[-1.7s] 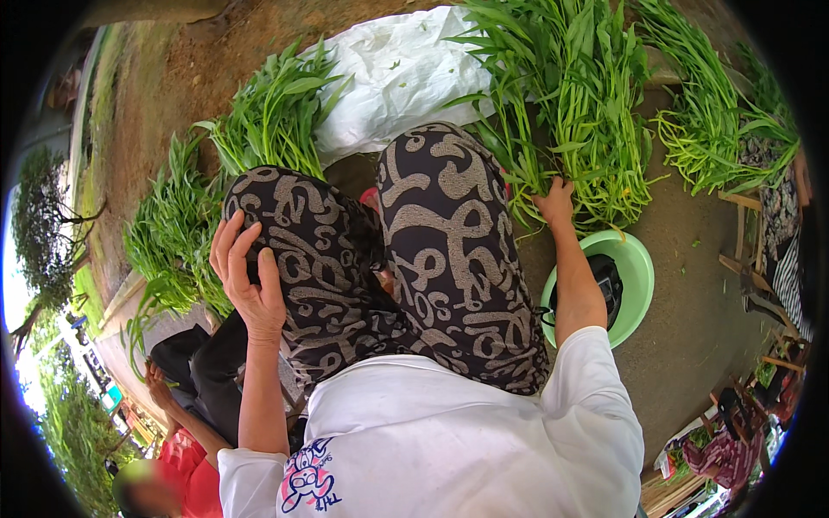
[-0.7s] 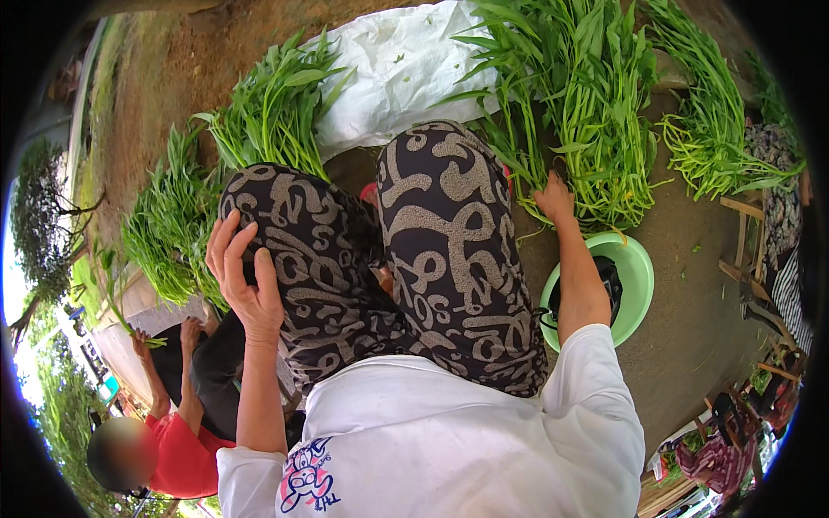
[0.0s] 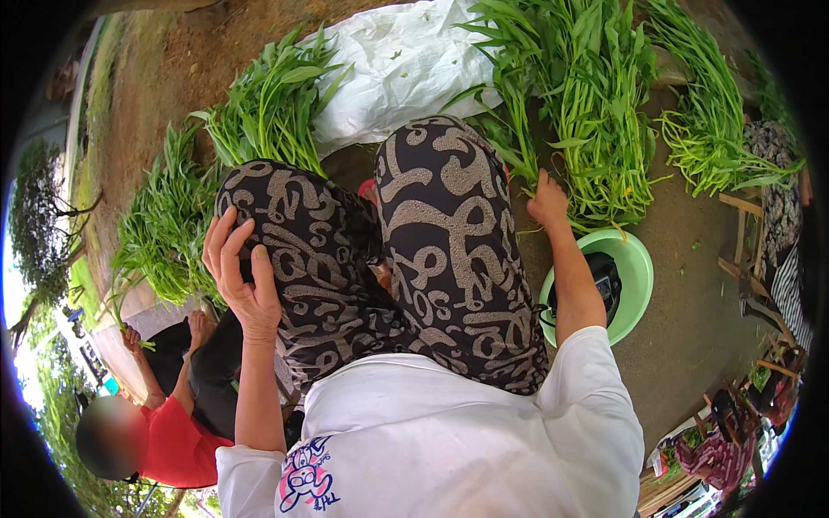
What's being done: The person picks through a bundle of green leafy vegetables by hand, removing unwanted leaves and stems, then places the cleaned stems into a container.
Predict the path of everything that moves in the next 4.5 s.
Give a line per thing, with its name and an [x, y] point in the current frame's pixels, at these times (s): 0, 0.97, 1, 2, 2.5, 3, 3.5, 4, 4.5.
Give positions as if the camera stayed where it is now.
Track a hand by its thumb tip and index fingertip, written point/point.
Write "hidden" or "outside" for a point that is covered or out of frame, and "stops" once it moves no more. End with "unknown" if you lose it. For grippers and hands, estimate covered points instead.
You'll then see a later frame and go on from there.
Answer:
bunch of green water spinach stems: [517, 123] [649, 47] [656, 41] [303, 5] [349, 56] [320, 95] stops
left hand: [256, 248]/[249, 222] [272, 241]/[263, 219] [272, 242]/[263, 219] [313, 208]/[277, 86] [370, 131]/[369, 98] [312, 96]/[319, 77] [313, 106]/[333, 105] [306, 99]/[324, 87] [334, 117]/[338, 102]
right hand: [535, 200]/[542, 169] [653, 28]/[634, 8] [650, 5]/outside [155, 53]/[189, 26] [299, 62]/[330, 34] [392, 170]/[397, 141] [384, 121]/[393, 128] [354, 163]/[364, 142] [424, 65]/[416, 65]

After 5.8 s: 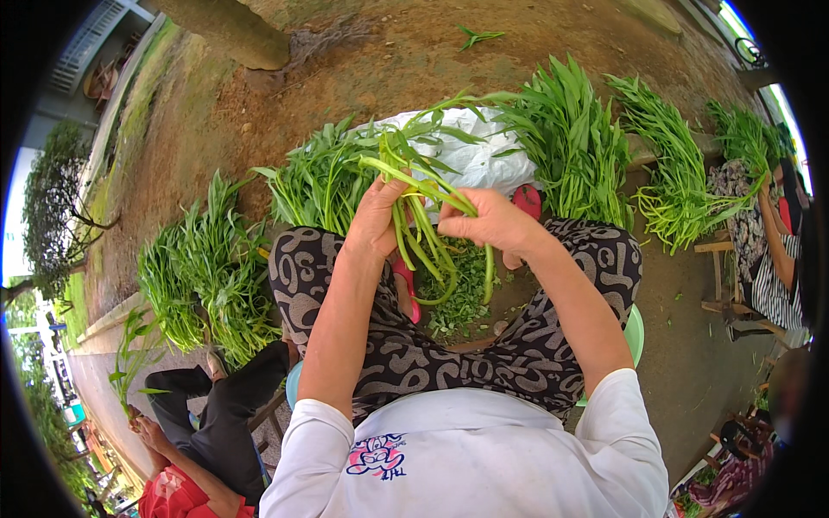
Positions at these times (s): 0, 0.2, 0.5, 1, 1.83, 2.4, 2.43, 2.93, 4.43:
bunch of green water spinach stems: [414, 188] [415, 189] [413, 167] [397, 167] [449, 184] [467, 167] [467, 167] [454, 184] [458, 176]
left hand: [403, 173]/[408, 169] [405, 171]/[410, 169] [411, 176]/[415, 180] [398, 174]/[409, 179] [437, 185]/[448, 182] [407, 169]/[419, 164] [416, 171]/[426, 166] [437, 188]/[443, 183] [419, 176]/[440, 172]
right hand: [441, 230]/[443, 225] [433, 239]/[434, 230] [466, 187]/[460, 189] [601, 122]/[574, 107] [447, 195]/[443, 186] [479, 164]/[476, 161] [476, 167]/[476, 163] [446, 202]/[449, 180] [455, 195]/[454, 176]

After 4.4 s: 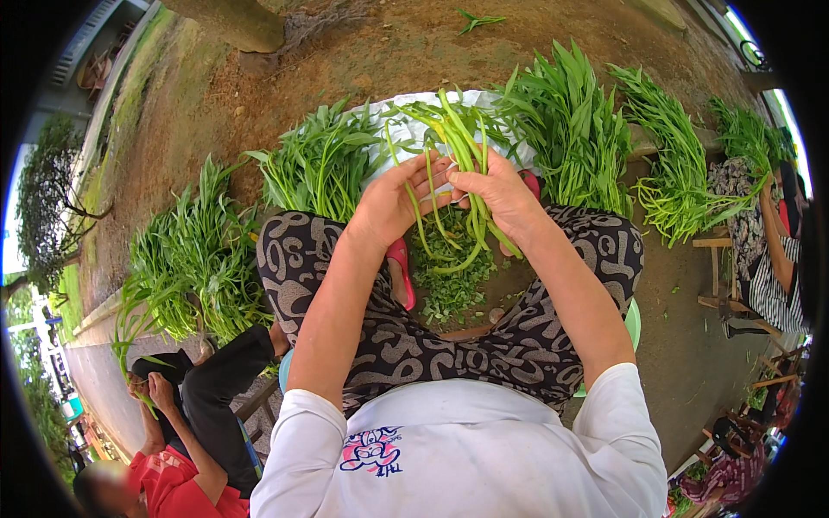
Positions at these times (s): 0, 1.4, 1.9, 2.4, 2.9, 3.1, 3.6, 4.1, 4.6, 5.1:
bunch of green water spinach stems: [456, 158] [456, 168] [434, 185] [425, 186] [412, 190] [416, 190] [420, 187] [421, 190] [399, 187] [405, 187]
left hand: [416, 157]/[437, 154] [409, 154]/[443, 154] [396, 146]/[435, 141] [391, 146]/[424, 132] [390, 151]/[422, 147] [397, 151]/[429, 149] [413, 154]/[435, 152] [411, 154]/[433, 153] [421, 170]/[419, 156] [426, 162]/[432, 160]
right hand: [453, 177]/[452, 158] [455, 185]/[442, 156] [434, 194]/[423, 187] [432, 212]/[423, 215] [421, 214]/[414, 216] [408, 237]/[404, 213] [423, 220]/[445, 203] [442, 191]/[447, 191] [468, 157]/[476, 159] [454, 174]/[470, 174]

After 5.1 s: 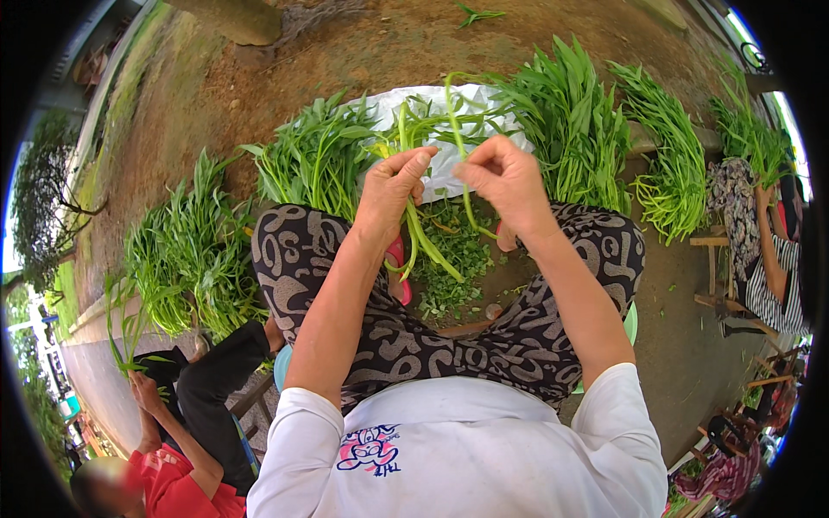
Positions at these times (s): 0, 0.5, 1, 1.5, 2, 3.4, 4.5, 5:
left hand: [426, 156]/[432, 154] [421, 158]/[426, 163] [425, 168]/[433, 172] [426, 174]/[436, 178] stops
right hand: [456, 168]/[472, 168] [468, 167]/[473, 166] [477, 151]/[472, 125] [481, 148]/[470, 132] [486, 142]/[488, 133] [485, 148]/[483, 144] [466, 153]/[468, 145] [483, 124]/[476, 133]

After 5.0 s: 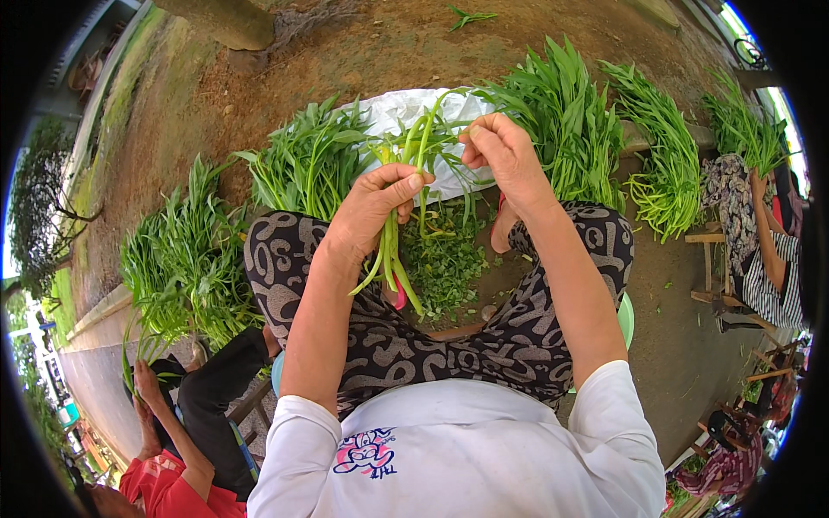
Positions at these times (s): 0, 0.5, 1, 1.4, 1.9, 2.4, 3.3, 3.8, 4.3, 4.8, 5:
right hand: [474, 127]/[467, 136] [482, 120]/[478, 124] [479, 120]/[478, 123] [482, 127]/[478, 133] [462, 145]/[459, 131] [464, 147]/[464, 142] [459, 147]/[458, 136] [464, 137]/[463, 134] [454, 150]/[454, 141] [456, 147]/[451, 146] [455, 142]/[449, 144]

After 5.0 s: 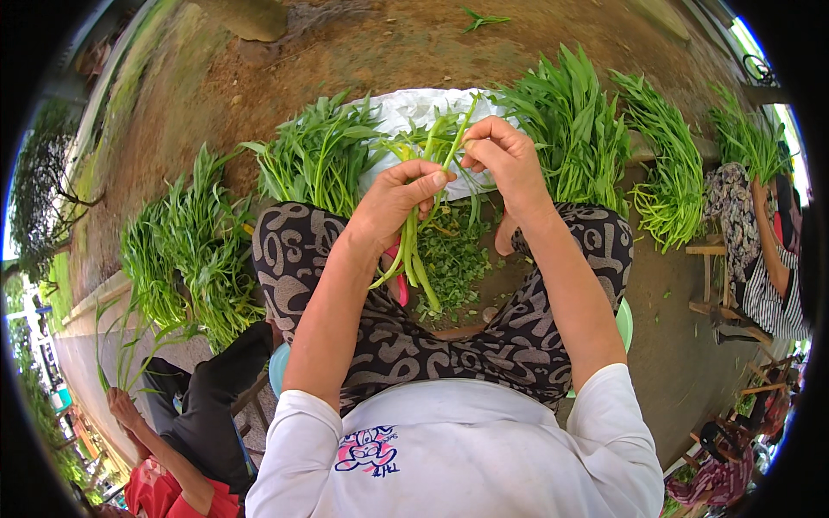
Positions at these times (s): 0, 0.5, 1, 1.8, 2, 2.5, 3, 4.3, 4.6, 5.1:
bunch of green water spinach stems: [416, 172] [414, 173] [414, 171] [397, 179] [399, 180] [406, 181] [398, 180] stops
left hand: [443, 174]/[449, 176] [443, 174]/[446, 177] [440, 168]/[444, 171] [398, 144]/[413, 146] [399, 144]/[414, 145] [427, 163]/[428, 163] [413, 154]/[413, 152] [407, 153]/[411, 144] [413, 155]/[417, 145] [415, 156]/[419, 148]
right hand: [471, 142]/[465, 144] [491, 109]/[485, 117] [454, 143]/[457, 134] [460, 177]/[451, 163] [435, 197]/[429, 182] [435, 183]/[435, 179] [459, 171]/[454, 163] [443, 169]/[439, 169] [451, 149]/[446, 151] [443, 159]/[435, 151]

